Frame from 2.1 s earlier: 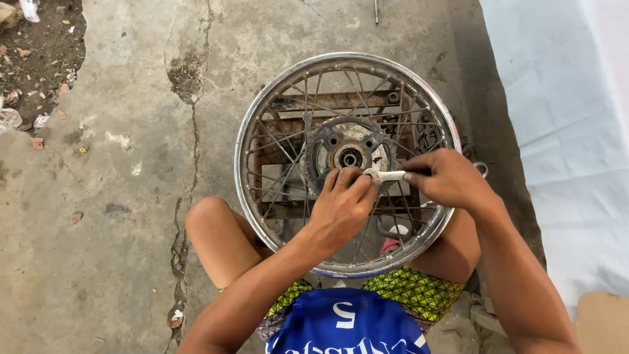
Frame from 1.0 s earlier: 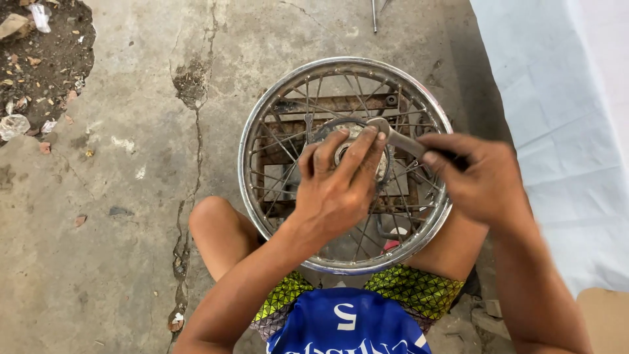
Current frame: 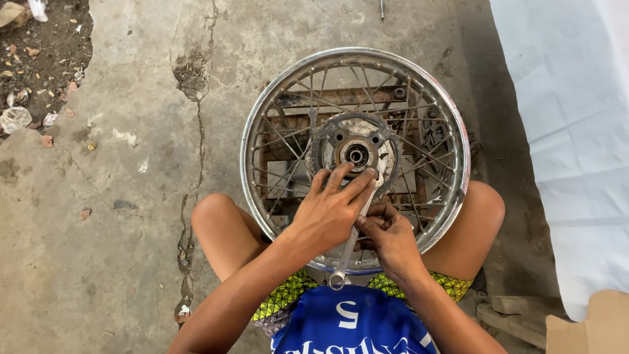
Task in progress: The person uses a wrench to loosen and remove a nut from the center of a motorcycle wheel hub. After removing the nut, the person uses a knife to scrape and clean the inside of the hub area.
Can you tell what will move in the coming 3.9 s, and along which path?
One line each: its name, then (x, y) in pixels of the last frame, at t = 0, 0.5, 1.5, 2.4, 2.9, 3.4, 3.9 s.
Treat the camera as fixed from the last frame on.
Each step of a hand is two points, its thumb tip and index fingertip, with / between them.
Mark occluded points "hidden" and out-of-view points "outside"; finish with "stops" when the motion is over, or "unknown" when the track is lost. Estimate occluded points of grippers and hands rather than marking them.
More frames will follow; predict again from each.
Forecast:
silver combination wrench: (356, 232) (369, 233) (418, 195) (419, 157) (430, 155) (368, 231) (349, 228)
left hand: (363, 213)/(368, 186) (351, 202)/(372, 183) (360, 200)/(378, 179) (363, 202)/(378, 175) (362, 201)/(384, 168) (342, 213)/(370, 176) (343, 213)/(368, 181)
right hand: (360, 220)/(364, 214) (372, 220)/(375, 215) (412, 197)/(407, 184) (410, 163)/(415, 141) (424, 162)/(424, 147) (365, 231)/(367, 221) (351, 224)/(353, 218)

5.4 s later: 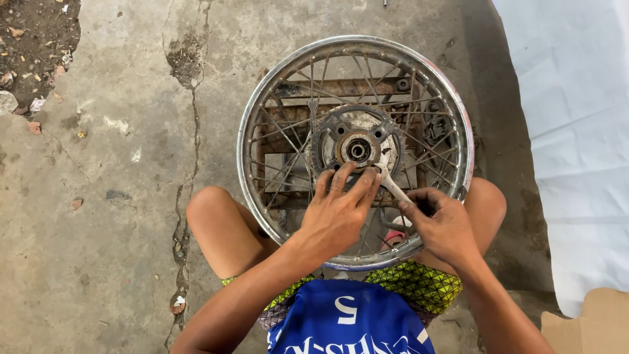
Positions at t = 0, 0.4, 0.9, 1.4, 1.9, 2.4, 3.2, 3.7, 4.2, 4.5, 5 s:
silver combination wrench: (410, 205) (424, 184) (421, 156) (421, 152) (447, 164) (358, 232) (357, 231) (376, 233) (398, 224) (417, 199) (423, 164)
left hand: (353, 201)/(376, 181) (357, 202)/(379, 180) (357, 201)/(380, 177) (359, 202)/(383, 175) (380, 200)/(397, 169) (351, 210)/(373, 182) (346, 205)/(372, 185) (341, 206)/(372, 182) (343, 207)/(372, 183) (344, 207)/(374, 181) (344, 209)/(377, 180)
right hand: (403, 205)/(408, 200) (420, 189)/(422, 174) (414, 159)/(415, 150) (417, 153)/(413, 146) (445, 172)/(441, 156) (358, 223)/(367, 215) (364, 214)/(371, 212) (376, 217)/(391, 208) (389, 214)/(403, 197) (411, 200)/(417, 187) (415, 170)/(417, 155)

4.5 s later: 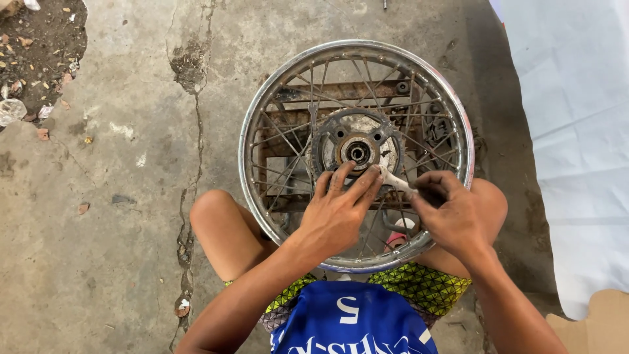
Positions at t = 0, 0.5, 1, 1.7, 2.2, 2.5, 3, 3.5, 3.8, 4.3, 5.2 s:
silver combination wrench: (420, 197) (425, 162) (428, 157) (376, 222) (358, 227) (359, 228) (385, 229) (406, 216) (420, 201) (425, 164) (404, 213)
right hand: (413, 197)/(420, 184) (416, 168)/(419, 153) (413, 159)/(415, 145) (377, 219)/(377, 207) (357, 220)/(361, 210) (361, 220)/(365, 212) (381, 215)/(383, 212) (396, 210)/(396, 205) (412, 208)/(411, 192) (421, 174)/(417, 158) (393, 212)/(392, 198)

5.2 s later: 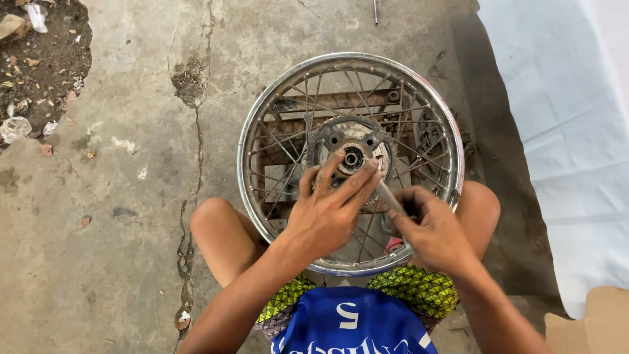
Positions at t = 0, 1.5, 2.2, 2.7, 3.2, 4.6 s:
silver combination wrench: (403, 216) (368, 234) (407, 216) (422, 174) (419, 158) (356, 237)
left hand: (345, 202)/(378, 176) (341, 213)/(378, 183) (351, 210)/(375, 179) (351, 212)/(374, 181) (353, 214)/(373, 181) (337, 218)/(376, 187)
right hand: (392, 216)/(391, 202) (364, 222)/(370, 222) (397, 215)/(398, 208) (417, 181)/(408, 168) (409, 166)/(409, 150) (350, 222)/(353, 222)

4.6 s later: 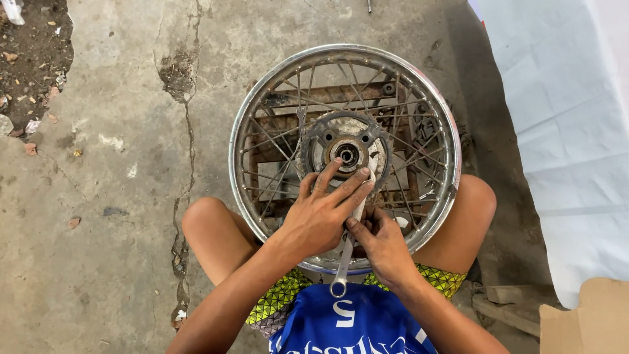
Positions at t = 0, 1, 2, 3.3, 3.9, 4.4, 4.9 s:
silver combination wrench: (352, 233) (388, 226) (410, 155) (364, 231) (348, 232) (352, 233) (365, 234)
left hand: (333, 214)/(372, 182) (342, 212)/(370, 181) (346, 209)/(368, 176) (343, 216)/(372, 190) (336, 211)/(371, 189) (337, 214)/(370, 189) (340, 215)/(367, 191)
right hand: (346, 219)/(349, 218) (375, 219)/(381, 214) (400, 163)/(399, 148) (361, 218)/(366, 220) (347, 216)/(351, 220) (350, 219)/(354, 219) (357, 221)/(363, 223)

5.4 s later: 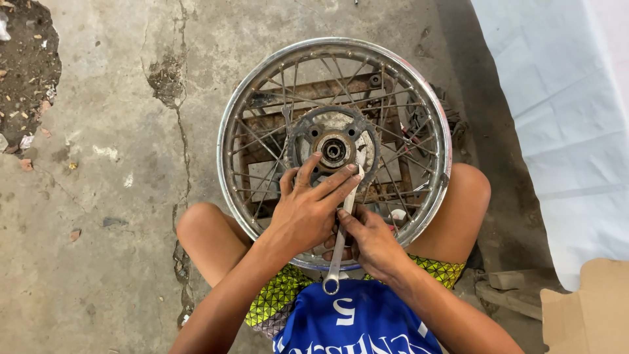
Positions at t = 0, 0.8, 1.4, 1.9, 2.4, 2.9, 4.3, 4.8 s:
silver combination wrench: (342, 230) (322, 222) (376, 223) (409, 174) (407, 151) (374, 224) (388, 209) (402, 161)
left hand: (329, 205)/(359, 177) (319, 194)/(354, 176) (330, 201)/(358, 178) (345, 202)/(359, 177) (344, 192)/(358, 170) (345, 197)/(354, 176) (348, 187)/(351, 180) (358, 175)/(352, 176)
right hand: (343, 211)/(337, 216) (326, 200)/(327, 209) (365, 212)/(370, 213) (399, 181)/(398, 169) (394, 163)/(392, 147) (367, 221)/(374, 213) (373, 209)/(376, 200) (393, 166)/(387, 152)

